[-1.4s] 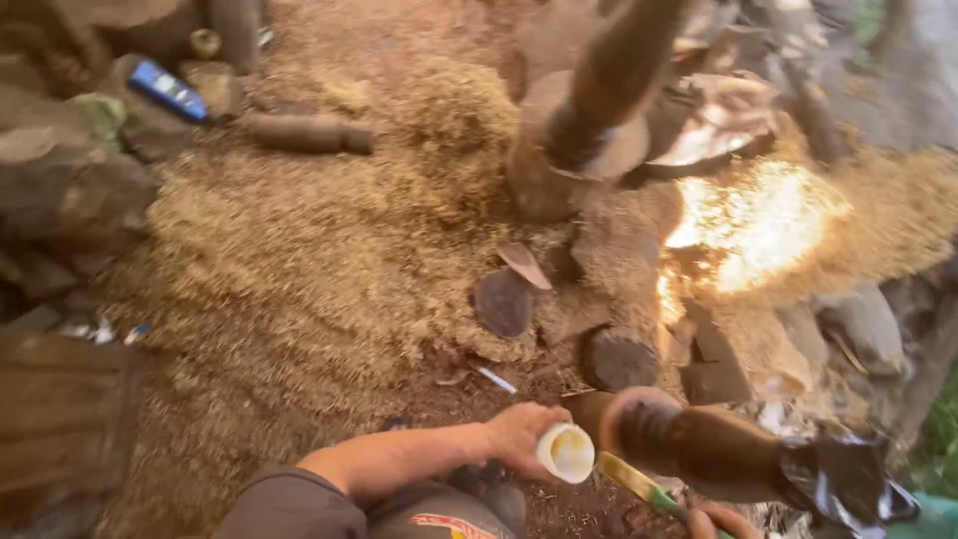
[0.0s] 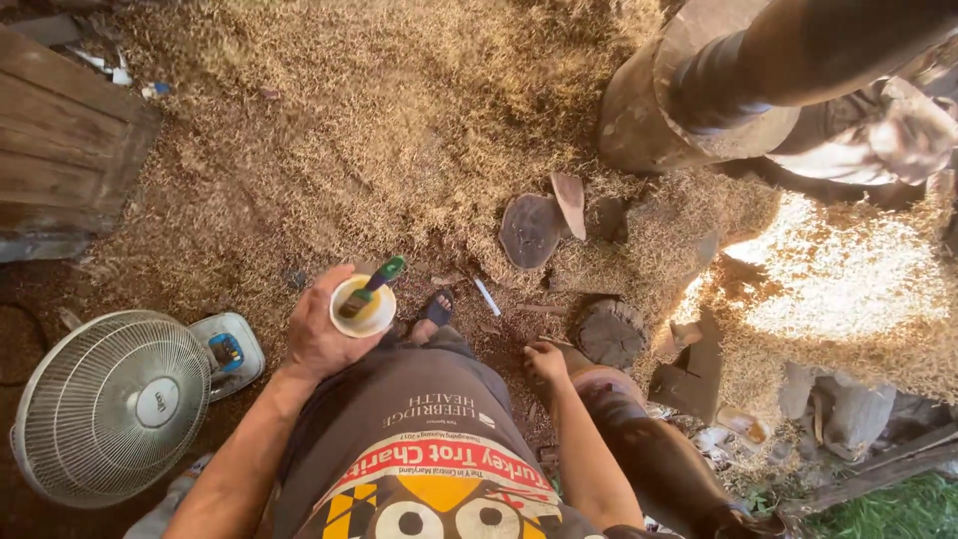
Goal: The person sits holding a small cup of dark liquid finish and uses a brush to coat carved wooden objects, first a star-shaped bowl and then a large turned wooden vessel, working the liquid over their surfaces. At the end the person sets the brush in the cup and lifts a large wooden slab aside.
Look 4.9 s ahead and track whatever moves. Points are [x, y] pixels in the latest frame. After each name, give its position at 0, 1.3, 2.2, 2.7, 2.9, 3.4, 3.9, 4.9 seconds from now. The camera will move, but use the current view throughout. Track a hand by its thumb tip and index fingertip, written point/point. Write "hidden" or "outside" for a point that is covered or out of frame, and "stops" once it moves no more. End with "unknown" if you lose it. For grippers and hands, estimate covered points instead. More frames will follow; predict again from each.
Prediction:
small white plastic cup with yellow label: [362, 305] outside [705, 65] stops
green-handled paintbrush: [374, 283] outside [795, 6] [795, 6] [795, 6] [795, 6] [795, 6] hidden
left hand: [390, 323]/[350, 272] outside [706, 7]/[741, 5] outside outside outside outside outside
right hand: [525, 346]/[528, 346] [473, 232]/[472, 239] [540, 11]/[538, 26] outside/[736, 24] [798, 12]/[789, 39] outside outside outside

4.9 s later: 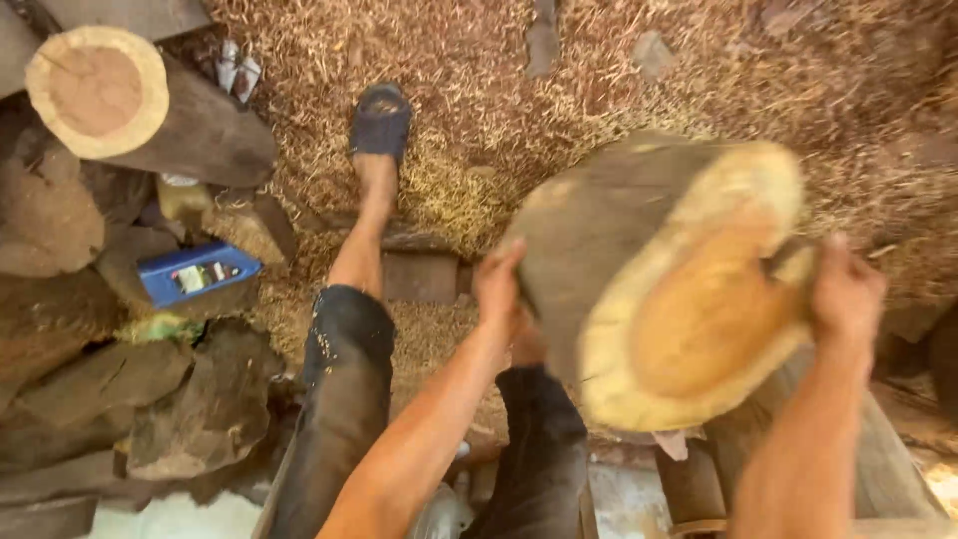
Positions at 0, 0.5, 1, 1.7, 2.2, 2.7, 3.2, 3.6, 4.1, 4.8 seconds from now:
short thick log with notched orange and cream cut face: [659, 281] [451, 122] [440, 143] [419, 138] [449, 98] [442, 80] [503, 98] [423, 74] [466, 66] [472, 82]
left hand: [517, 244]/[505, 246] [349, 143]/[330, 120] [296, 123]/[338, 131] [347, 44]/[314, 38] outside unknown
right hand: [818, 236]/[815, 254] [496, 102]/[533, 76] [515, 135]/[530, 118] [455, 197]/[484, 207] [514, 131]/[566, 152] [541, 53]/[562, 48] [594, 160]/[582, 165] [557, 58]/[567, 60] [612, 97]/[602, 97] [602, 67]/[604, 68]

